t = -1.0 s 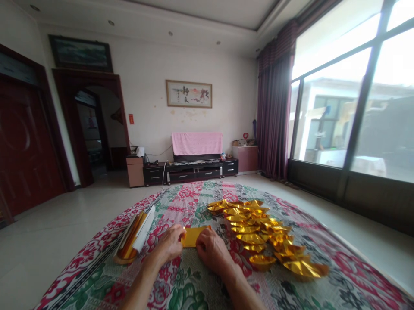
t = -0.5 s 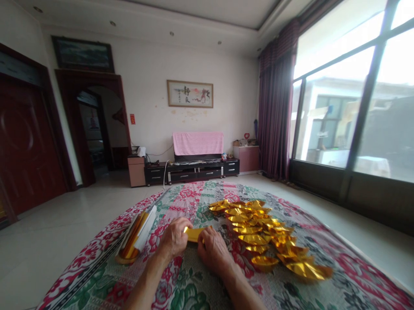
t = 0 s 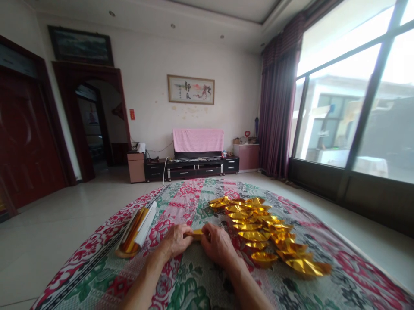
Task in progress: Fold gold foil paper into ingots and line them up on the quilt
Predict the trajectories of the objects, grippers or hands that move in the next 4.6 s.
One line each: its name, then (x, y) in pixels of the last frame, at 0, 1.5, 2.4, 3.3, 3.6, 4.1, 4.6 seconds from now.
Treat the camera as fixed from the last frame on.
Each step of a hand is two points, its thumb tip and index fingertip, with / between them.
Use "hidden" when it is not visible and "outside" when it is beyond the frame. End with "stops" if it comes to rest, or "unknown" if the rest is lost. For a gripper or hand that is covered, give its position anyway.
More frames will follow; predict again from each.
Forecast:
left hand: (192, 237)/(194, 240) (190, 232)/(188, 234) (188, 232)/(188, 235) (182, 239)/(187, 238) (181, 239)/(186, 240) (186, 231)/(187, 235) (186, 229)/(187, 228)
right hand: (207, 236)/(204, 236) (209, 228)/(207, 231) (214, 230)/(208, 224) (213, 233)/(207, 235) (213, 238)/(208, 240) (213, 233)/(209, 238) (213, 231)/(210, 235)

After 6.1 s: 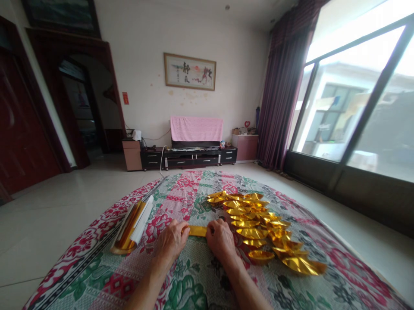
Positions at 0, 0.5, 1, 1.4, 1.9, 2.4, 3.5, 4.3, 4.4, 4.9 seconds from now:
left hand: (187, 228)/(188, 227) (186, 228)/(184, 219) (182, 227)/(184, 220) (183, 227)/(185, 228) stops
right hand: (211, 229)/(209, 231) (212, 228)/(210, 231) (212, 228)/(211, 232) (213, 228)/(211, 228) (213, 229)/(213, 226) (210, 228)/(211, 233) (210, 230)/(212, 232) (207, 229)/(211, 232) (203, 230)/(211, 232) (202, 231)/(211, 231)

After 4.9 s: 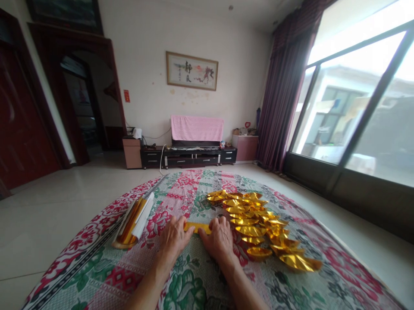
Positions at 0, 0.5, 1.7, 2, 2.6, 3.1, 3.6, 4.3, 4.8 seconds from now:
gold foil paper sheet: (197, 227) (199, 228) (194, 228) (194, 228) (194, 219) (194, 219) (193, 221) (195, 222) (182, 218)
left hand: (191, 226)/(186, 225) (191, 226)/(185, 226) (185, 223)/(186, 220) (185, 223)/(186, 220) (184, 220)/(189, 212) (184, 216)/(186, 213) (182, 218)/(187, 213) (179, 220)/(182, 210) (170, 218)/(170, 211)
right hand: (202, 228)/(211, 229) (215, 229)/(211, 228) (205, 229)/(204, 229) (206, 227)/(203, 229) (205, 224)/(202, 225) (205, 225)/(200, 226) (204, 226)/(200, 226) (212, 216)/(213, 215) (195, 234)/(189, 230)

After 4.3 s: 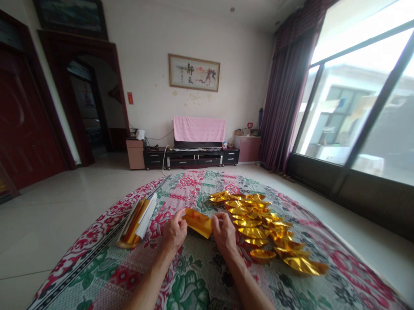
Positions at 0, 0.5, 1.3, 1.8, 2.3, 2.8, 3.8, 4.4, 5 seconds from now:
gold foil paper sheet: (198, 223) (185, 218) (198, 224) (200, 225) stops
left hand: (182, 220)/(185, 210) (173, 218)/(173, 212) (185, 228)/(193, 223) (191, 235)/(195, 233) (192, 226)/(194, 233) (192, 226)/(194, 230) (189, 226)/(194, 228) (186, 230)/(191, 230) (185, 230)/(190, 230)
right hand: (215, 217)/(215, 216) (198, 234)/(191, 231) (208, 229)/(202, 229) (212, 234)/(207, 233) (212, 228)/(208, 233) (212, 227)/(210, 232) (214, 226)/(213, 230) (214, 228)/(213, 233) (215, 229)/(214, 233)

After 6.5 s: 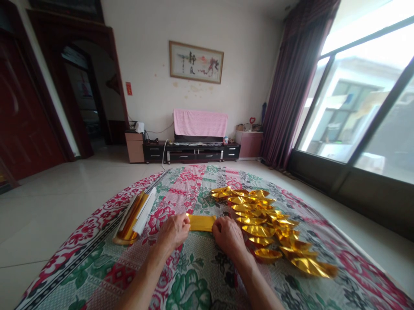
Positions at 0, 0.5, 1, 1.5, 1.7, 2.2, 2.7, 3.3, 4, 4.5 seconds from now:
right hand: (218, 225)/(217, 229) (218, 224)/(217, 229) (218, 225)/(217, 229) (218, 225)/(218, 226) (218, 226)/(218, 228) (216, 225)/(215, 229) (214, 225)/(212, 229) (216, 225)/(211, 229) (205, 234)/(195, 230) (204, 236)/(195, 231)

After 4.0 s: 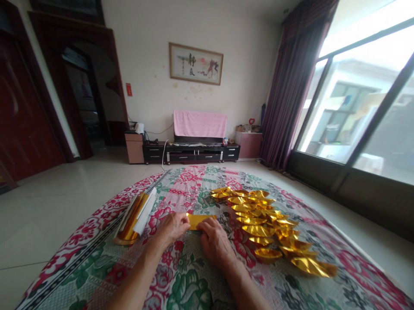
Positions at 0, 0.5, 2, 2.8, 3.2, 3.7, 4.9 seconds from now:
gold foil paper sheet: (198, 221) (197, 221) (197, 221) (198, 221) (196, 222) (198, 222) (193, 233)
left hand: (187, 225)/(187, 226) (182, 224)/(186, 224) (182, 226)/(182, 226) (184, 227)/(182, 227) (185, 216)/(184, 215) (189, 214)/(188, 216) (189, 212)/(188, 207)
right hand: (205, 234)/(195, 230) (204, 235)/(195, 231) (207, 236)/(197, 233) (207, 235)/(198, 233) (207, 235)/(197, 234) (207, 234)/(198, 233) (200, 220)/(203, 210)

